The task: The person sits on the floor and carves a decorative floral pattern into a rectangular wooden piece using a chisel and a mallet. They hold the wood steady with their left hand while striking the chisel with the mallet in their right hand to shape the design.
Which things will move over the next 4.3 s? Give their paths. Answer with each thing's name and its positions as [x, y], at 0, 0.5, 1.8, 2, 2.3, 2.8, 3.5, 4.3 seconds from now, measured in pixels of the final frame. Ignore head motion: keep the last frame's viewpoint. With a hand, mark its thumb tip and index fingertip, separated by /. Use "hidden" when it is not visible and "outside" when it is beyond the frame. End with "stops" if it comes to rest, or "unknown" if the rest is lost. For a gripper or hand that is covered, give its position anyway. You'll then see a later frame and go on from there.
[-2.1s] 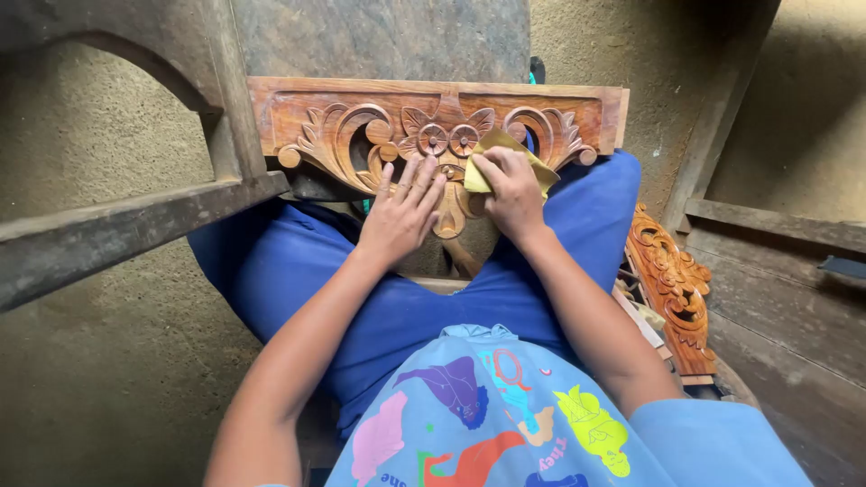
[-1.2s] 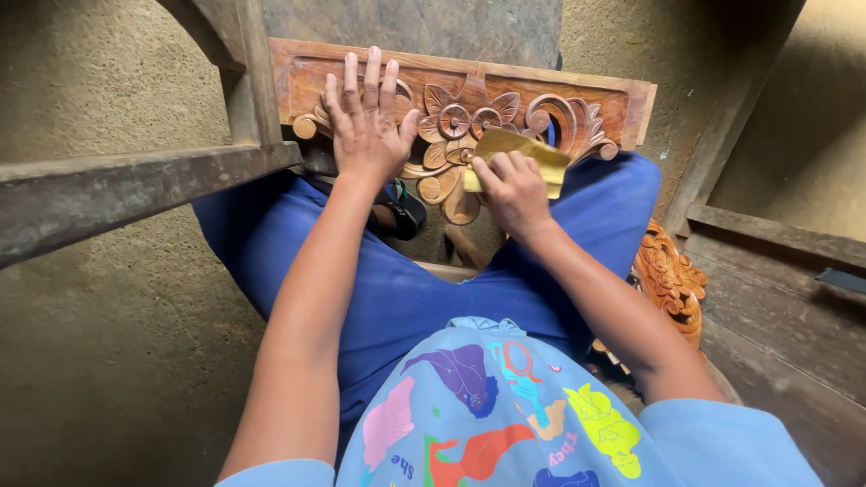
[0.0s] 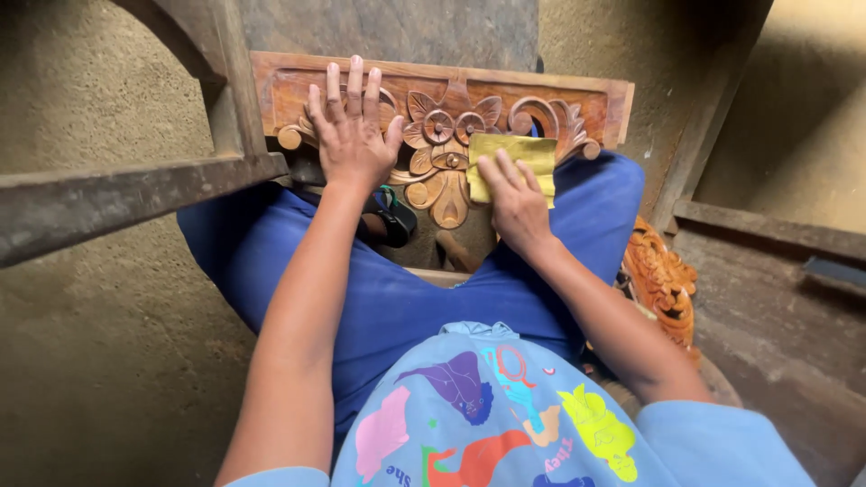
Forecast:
yellow and grey sandpaper sheet: [511, 165] [563, 174] [539, 176] [537, 175] [561, 145] [568, 141] [579, 145] [561, 182]
left hand: [403, 122]/[374, 67] [403, 120]/[374, 65] [404, 119]/[375, 64] [404, 118]/[374, 63] [405, 119]/[375, 65] [403, 123]/[376, 66] [404, 120]/[377, 65] [434, 178]/[461, 164]
right hand: [506, 191]/[483, 163] [552, 203]/[526, 175] [512, 187]/[508, 182] [513, 190]/[503, 173] [538, 179]/[517, 145] [528, 162]/[522, 150] [544, 186]/[532, 150] [564, 179]/[563, 180]

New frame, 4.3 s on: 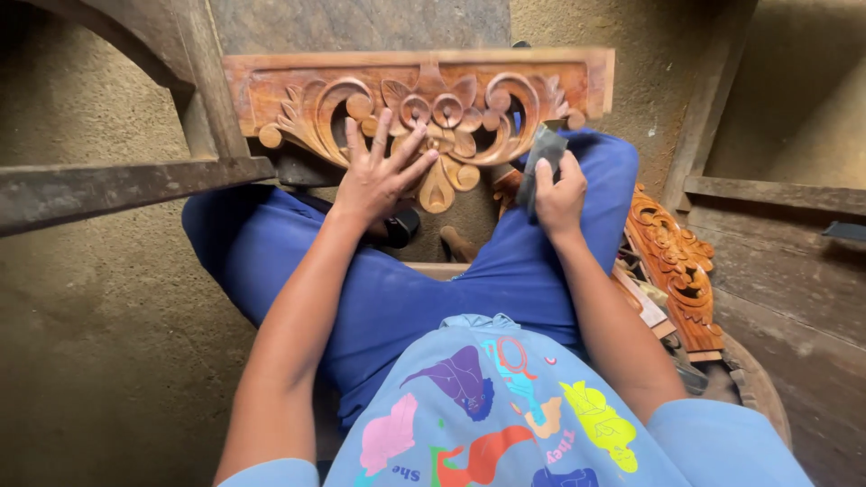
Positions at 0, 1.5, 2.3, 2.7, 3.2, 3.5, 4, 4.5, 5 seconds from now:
carved wooden floral panel: [430, 111] [412, 77] stops
yellow and grey sandpaper sheet: [541, 162] [407, 136] [432, 119] [430, 128] [331, 139] [379, 154] [362, 174] [356, 191] [380, 217]
left hand: [414, 171]/[436, 153] [446, 172]/[454, 164] [463, 154]/[475, 151] [446, 161]/[468, 147] [342, 165]/[354, 138] [409, 178]/[413, 170] [400, 185]/[396, 188] [391, 191]/[395, 190] [400, 169]/[406, 164]
right hand: [543, 159]/[543, 161] [491, 93]/[496, 82] [506, 94]/[498, 88] [506, 93]/[499, 87] [507, 98]/[499, 92] [501, 97]/[497, 92] [499, 100]/[496, 94] [492, 105]/[495, 98] [487, 105]/[492, 97]

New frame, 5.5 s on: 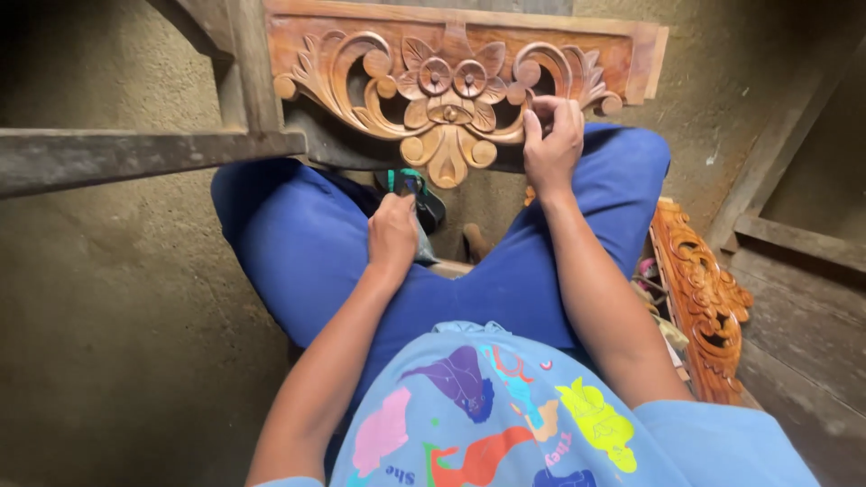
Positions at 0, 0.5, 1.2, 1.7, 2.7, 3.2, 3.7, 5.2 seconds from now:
yellow and grey sandpaper sheet: [418, 237] [422, 165] [476, 186] [455, 181] [478, 157] [466, 139] [481, 160] [495, 195]
left hand: [411, 209]/[416, 199] [423, 181]/[438, 164] [434, 160]/[427, 180] [393, 86]/[354, 41] [394, 83]/[356, 40] [396, 86]/[355, 38] [393, 87]/[354, 39] [419, 178]/[418, 169]
right hand: [530, 113]/[535, 106] [528, 116]/[533, 113] [483, 211]/[461, 186] [431, 193]/[459, 179] [472, 158]/[482, 158] [456, 136]/[467, 137] [469, 155]/[488, 156] [498, 172]/[500, 166]

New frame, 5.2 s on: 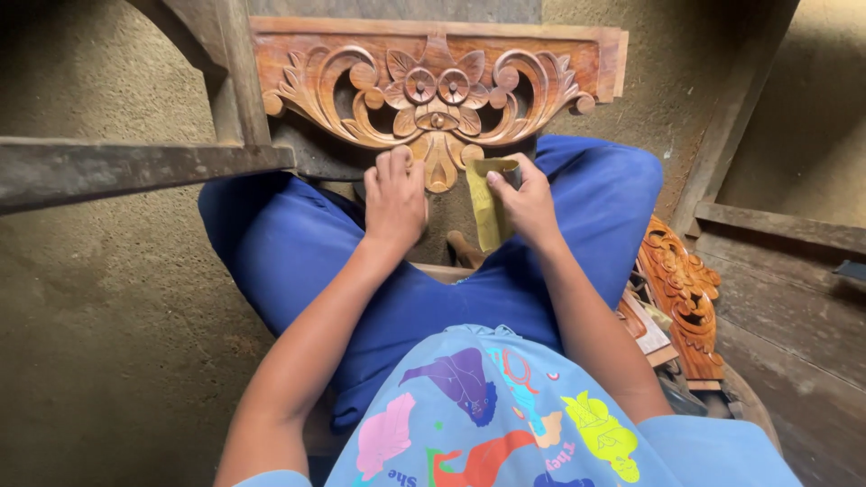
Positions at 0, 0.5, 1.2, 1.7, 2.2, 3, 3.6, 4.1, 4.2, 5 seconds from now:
yellow and grey sandpaper sheet: [490, 196] [445, 201] [445, 209] [458, 213] [462, 131] [474, 125] [487, 151] [505, 169] [510, 174] [541, 142]
left hand: [416, 184]/[415, 175] [438, 193]/[441, 198] [428, 198]/[433, 189] [447, 205]/[460, 221] [350, 85]/[357, 84] [361, 76]/[357, 65] [361, 76]/[358, 67] [382, 83]/[352, 38] [396, 82]/[355, 41] [450, 66]/[412, 27]
right hand: [491, 174]/[492, 168] [445, 207]/[432, 179] [441, 201]/[437, 184] [462, 174]/[460, 170] [418, 169]/[405, 152] [421, 136]/[413, 133] [421, 137]/[415, 127] [452, 185]/[434, 173] [527, 193]/[504, 170] [541, 107]/[555, 109]

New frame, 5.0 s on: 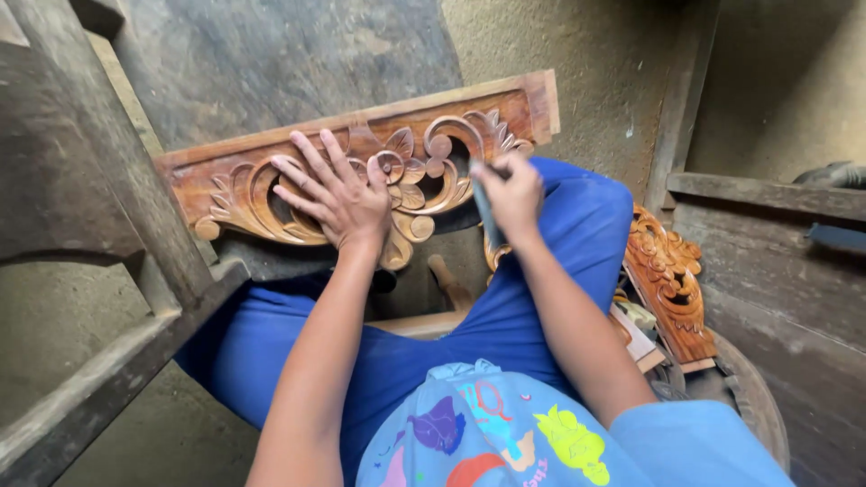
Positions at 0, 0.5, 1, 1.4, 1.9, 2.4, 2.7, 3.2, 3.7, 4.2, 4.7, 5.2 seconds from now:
yellow and grey sandpaper sheet: [484, 203] [456, 213] [454, 225] [453, 234] [518, 180] [506, 181] [509, 169] [500, 194] [476, 129] [535, 160] [537, 169] [489, 236]
left hand: [372, 157]/[322, 133] [368, 156]/[319, 132] [375, 158]/[321, 134] [376, 160]/[325, 132] [376, 159]/[325, 133] [377, 160]/[327, 134] [375, 160]/[325, 135] [376, 163]/[324, 136] [377, 157]/[324, 135] [376, 162]/[321, 136] [366, 185]/[323, 155] [359, 154]/[325, 125]
right hand: [477, 168]/[491, 168] [446, 176]/[459, 178] [457, 191]/[467, 200] [448, 205]/[459, 210] [528, 153]/[539, 161] [498, 169]/[501, 163] [503, 166]/[508, 153] [494, 187]/[493, 178] [478, 135]/[469, 112] [522, 185]/[520, 177] [541, 147]/[541, 145] [486, 203]/[499, 202]

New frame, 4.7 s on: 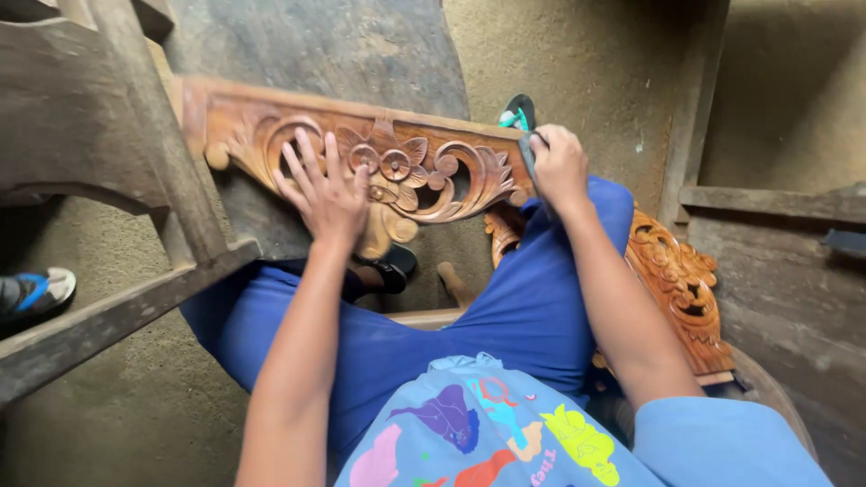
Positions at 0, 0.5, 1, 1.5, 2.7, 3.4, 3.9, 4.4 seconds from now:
yellow and grey sandpaper sheet: [530, 160] [483, 220] [484, 192] [511, 241] [527, 206] [523, 204] [519, 184] [522, 186]
left hand: [367, 165]/[330, 138] [362, 138]/[333, 111] stops
right hand: [533, 138]/[534, 138] [480, 189]/[493, 187] [477, 151]/[482, 159] [511, 205]/[508, 205] [519, 208]/[519, 203] [516, 203]/[515, 197] [508, 189]/[514, 184] [513, 191]/[517, 185]

